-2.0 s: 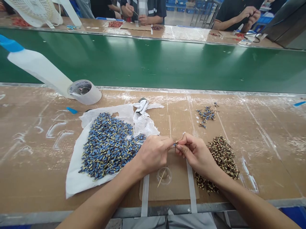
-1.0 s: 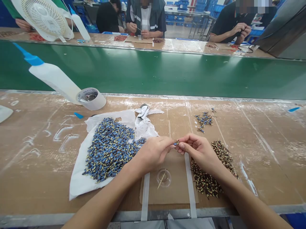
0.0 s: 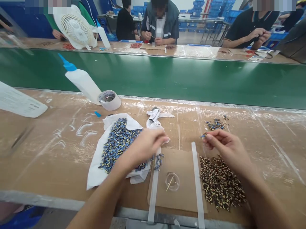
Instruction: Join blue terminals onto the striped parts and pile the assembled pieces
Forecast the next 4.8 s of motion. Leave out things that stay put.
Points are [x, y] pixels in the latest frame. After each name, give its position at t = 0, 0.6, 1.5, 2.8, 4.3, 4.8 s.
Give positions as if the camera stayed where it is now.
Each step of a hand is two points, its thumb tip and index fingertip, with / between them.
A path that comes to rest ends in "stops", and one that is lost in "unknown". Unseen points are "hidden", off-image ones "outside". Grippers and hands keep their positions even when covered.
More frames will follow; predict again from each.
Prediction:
wooden toothpick: [170, 183] [170, 183] [170, 183] [177, 176] [187, 148] [185, 170]
blue terminal: hidden hidden hidden [179, 147] [181, 151] [182, 153]
left hand: [164, 139]/[162, 146] [137, 133]/[132, 135] [174, 143]/[173, 142] [180, 151]/[181, 150] [184, 156]/[182, 156] [182, 155]/[183, 155]
right hand: [207, 137]/[206, 139] [231, 124]/[228, 123] [178, 184]/[175, 176] [180, 169]/[180, 174] [191, 148]/[191, 148] [190, 164]/[188, 165]

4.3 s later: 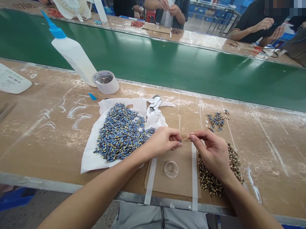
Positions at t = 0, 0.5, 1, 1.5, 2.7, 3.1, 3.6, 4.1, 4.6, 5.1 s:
wooden toothpick: [185, 139] [183, 159] [170, 165] stops
blue terminal: [181, 141] [182, 143] hidden hidden hidden hidden hidden hidden [182, 129] [183, 132]
brown striped part: hidden hidden hidden hidden hidden hidden [194, 124] [196, 127] [193, 127] [186, 131]
left hand: [183, 146]/[181, 146] [181, 145]/[182, 145] [181, 143]/[181, 143] [181, 142]/[179, 143] [180, 142]/[177, 140] [180, 137]/[178, 136] [180, 134]/[177, 134] [182, 134]/[180, 134] [181, 132]/[184, 132] [182, 133]/[182, 136]
right hand: [192, 139]/[191, 138] [191, 154]/[188, 154] [209, 144]/[206, 145] [215, 150]/[212, 151] [203, 134]/[197, 134] [204, 128]/[198, 128] [201, 124]/[196, 124] [198, 127]/[196, 129] [195, 130]/[193, 127] [188, 133]/[187, 132]

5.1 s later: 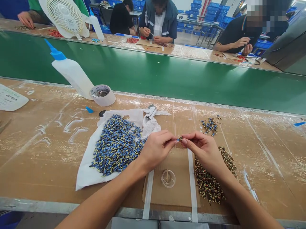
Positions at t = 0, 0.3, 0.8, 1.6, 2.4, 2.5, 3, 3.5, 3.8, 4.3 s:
blue terminal: [178, 140] [178, 140] [179, 144] [176, 147] [178, 140] [179, 141] [177, 145] [177, 143] [177, 147] [177, 146]
brown striped part: [181, 139] [182, 139] [181, 143] [178, 146] [182, 139] [181, 140] [180, 144] [180, 142] [179, 145] [179, 145]
left hand: [177, 141]/[178, 143] [177, 142]/[178, 143] [175, 144]/[175, 149] [171, 148]/[171, 152] [177, 145]/[177, 148] [177, 145]/[175, 151] [174, 145]/[174, 153] [174, 145]/[174, 152] [171, 147]/[173, 155] [168, 148]/[173, 154]
right hand: [183, 141]/[182, 139] [183, 143]/[182, 142] [183, 146]/[184, 149] [179, 149]/[183, 153] [183, 141]/[184, 143] [183, 142]/[184, 144] [180, 145]/[182, 149] [182, 144]/[182, 147] [180, 146]/[183, 150] [178, 146]/[182, 151]

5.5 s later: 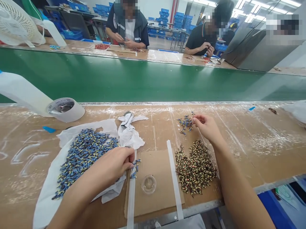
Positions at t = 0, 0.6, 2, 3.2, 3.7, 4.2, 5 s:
wooden toothpick: [148, 181] [148, 181] [146, 185] [162, 146] [150, 187] [162, 159] [161, 151]
blue terminal: hidden hidden [149, 151] [153, 152] [153, 152] [158, 156] [158, 156]
left hand: [128, 164]/[128, 166] [129, 167]/[133, 168] [148, 153]/[150, 150] [152, 153]/[153, 152] [152, 153]/[155, 154] [157, 159]/[161, 158] [158, 159]/[160, 159]
right hand: [193, 120]/[192, 119] [194, 121]/[194, 123] [148, 182]/[151, 184] [169, 142]/[170, 143] [150, 185]/[153, 188] [165, 155]/[166, 156] [164, 151]/[165, 152]

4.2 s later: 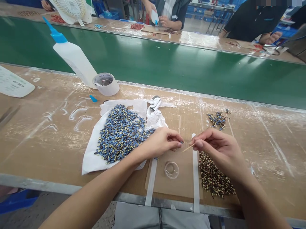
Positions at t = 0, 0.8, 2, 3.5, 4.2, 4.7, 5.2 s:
wooden toothpick: [188, 148] [186, 140] [186, 141] [171, 166] stops
blue terminal: [182, 143] [182, 143] [183, 144] hidden [183, 133] [184, 135] [184, 139]
brown striped part: hidden hidden hidden hidden [191, 131] [187, 134] [187, 137]
left hand: [182, 146]/[185, 147] [182, 147]/[184, 147] [181, 147]/[183, 150] [181, 145]/[183, 146] [182, 136]/[185, 136] [182, 137]/[183, 139] [181, 137]/[178, 141]
right hand: [195, 144]/[195, 146] [192, 140]/[194, 142] [190, 143]/[191, 144] [208, 142]/[209, 146] [193, 135]/[191, 132] [189, 137]/[188, 137] [187, 140]/[188, 143]

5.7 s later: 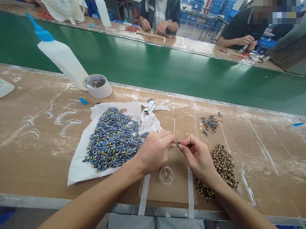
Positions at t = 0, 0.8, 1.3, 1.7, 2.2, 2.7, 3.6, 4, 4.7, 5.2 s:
left hand: [173, 142]/[173, 148] [176, 142]/[179, 143] [176, 142]/[175, 148] [172, 145]/[172, 153] [173, 146]/[173, 154] [142, 132]/[138, 133] [128, 133]/[127, 136] [129, 135]/[131, 137] [133, 132]/[132, 134] [146, 130]/[142, 132]
right hand: [180, 145]/[181, 149] [182, 142]/[181, 143] [183, 142]/[182, 143] [182, 145]/[184, 151] [181, 145]/[183, 151] [212, 123]/[211, 125] [213, 123]/[212, 127] [210, 125]/[209, 129] [207, 127]/[206, 131] [197, 133]/[194, 136]

